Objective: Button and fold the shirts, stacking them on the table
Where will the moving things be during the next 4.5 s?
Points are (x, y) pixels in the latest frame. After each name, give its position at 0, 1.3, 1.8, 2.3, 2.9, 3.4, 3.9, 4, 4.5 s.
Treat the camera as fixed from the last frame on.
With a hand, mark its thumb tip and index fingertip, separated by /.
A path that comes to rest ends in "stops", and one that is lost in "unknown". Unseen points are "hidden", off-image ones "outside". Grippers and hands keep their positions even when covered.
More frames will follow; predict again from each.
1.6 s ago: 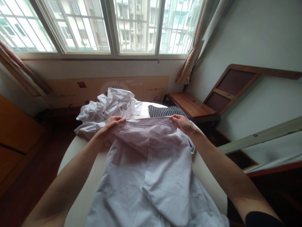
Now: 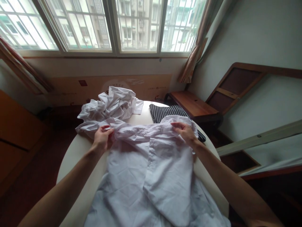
white button-up shirt: (149, 173) (149, 170) (150, 168) (148, 161) (148, 156) (147, 162) (149, 166) (150, 167) (150, 163)
left hand: (116, 128)/(111, 124) (127, 141)/(125, 127) (116, 119)/(117, 121) (123, 100)/(122, 103) (143, 154)/(139, 147) (140, 180)/(136, 182) (139, 212)/(140, 207) (147, 173)/(146, 169) (163, 128)/(161, 124)
right hand: (172, 127)/(171, 124) (180, 124)/(180, 118) (189, 115)/(190, 116) (176, 98)/(177, 99) (157, 151)/(157, 142) (152, 195)/(151, 193) (169, 215)/(161, 209) (163, 163)/(156, 158) (164, 118)/(161, 117)

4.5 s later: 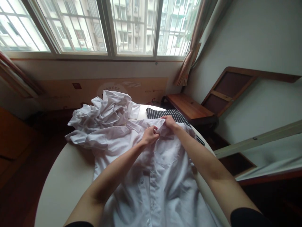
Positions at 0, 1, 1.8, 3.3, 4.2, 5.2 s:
white button-up shirt: (147, 173) (147, 170) (147, 171) (145, 169) stops
left hand: (160, 135)/(158, 130) (132, 120)/(132, 117) (158, 130)/(154, 126) (132, 123)/(131, 122) (158, 132)/(154, 121) (148, 119)/(148, 120)
right hand: (161, 123)/(158, 122) (158, 113)/(158, 115) (151, 115)/(153, 112) (151, 120)/(154, 122) unknown

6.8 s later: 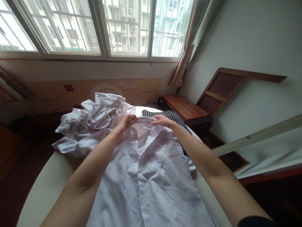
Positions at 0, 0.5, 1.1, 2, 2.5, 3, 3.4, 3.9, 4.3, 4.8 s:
left hand: (139, 119)/(135, 123) (137, 120)/(135, 121) (151, 129)/(150, 131) (141, 134)/(143, 134) (123, 131)/(124, 128) (134, 133)/(134, 128) (135, 128)/(135, 128) (137, 128)/(136, 128) (137, 124)/(136, 125) (137, 125)/(137, 125)
right hand: (152, 124)/(153, 122) (155, 116)/(159, 121) (158, 121)/(153, 121) (156, 123)/(151, 122) (153, 123)/(152, 123) unknown

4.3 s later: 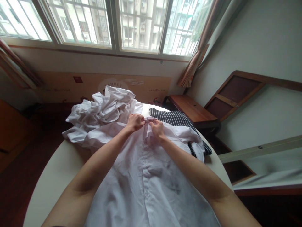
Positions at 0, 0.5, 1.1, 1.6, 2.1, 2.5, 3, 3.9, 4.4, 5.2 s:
left hand: (146, 121)/(144, 122) (145, 122)/(145, 122) (145, 122)/(145, 122) (139, 120)/(140, 118) (142, 129)/(142, 128) (143, 127)/(142, 127) (144, 125)/(144, 125) stops
right hand: (149, 121)/(148, 119) (147, 122)/(146, 120) (146, 123)/(145, 122) (146, 122)/(145, 122) (147, 122)/(145, 121) (147, 127)/(146, 129) (148, 124)/(147, 123) (146, 122)/(146, 122) (146, 123)/(146, 123) (146, 126)/(146, 124)

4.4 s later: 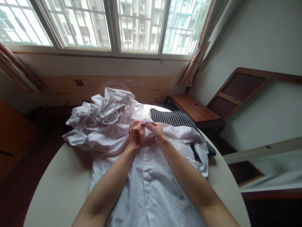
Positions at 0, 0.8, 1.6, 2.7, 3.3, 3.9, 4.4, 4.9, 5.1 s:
white button-up shirt: (145, 173) (145, 173) (145, 173) (145, 173) (146, 164) (144, 169) (145, 172) (145, 177) (146, 178)
left hand: (144, 125)/(145, 126) (145, 125)/(145, 126) (145, 124)/(144, 124) (134, 122)/(132, 119) (140, 111)/(134, 103) (148, 141)/(149, 134) (147, 149)/(149, 147) (143, 140)/(144, 132) (143, 139)/(143, 132)
right hand: (146, 124)/(146, 124) (146, 127)/(146, 125) (145, 126)/(144, 126) (149, 122)/(152, 119) (156, 105)/(159, 109) (161, 119)/(163, 120) (161, 119)/(162, 117) (146, 158)/(143, 157) (150, 157)/(147, 157)

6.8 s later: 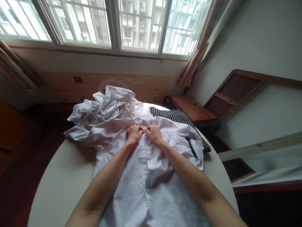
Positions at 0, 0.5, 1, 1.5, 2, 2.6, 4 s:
white button-up shirt: (146, 170) (147, 169) (147, 170) (147, 170) (146, 170) (147, 170) (148, 183)
left hand: (143, 130)/(143, 131) (143, 129)/(142, 129) (144, 129)/(143, 130) (144, 129)/(144, 129) (144, 129)/(145, 129) (143, 127)/(142, 126) (144, 158)/(143, 139)
right hand: (146, 130)/(146, 131) (148, 128)/(147, 128) (147, 129)/(145, 129) (148, 130)/(144, 129) (146, 130)/(144, 130) (145, 129)/(143, 129) (151, 167)/(150, 152)

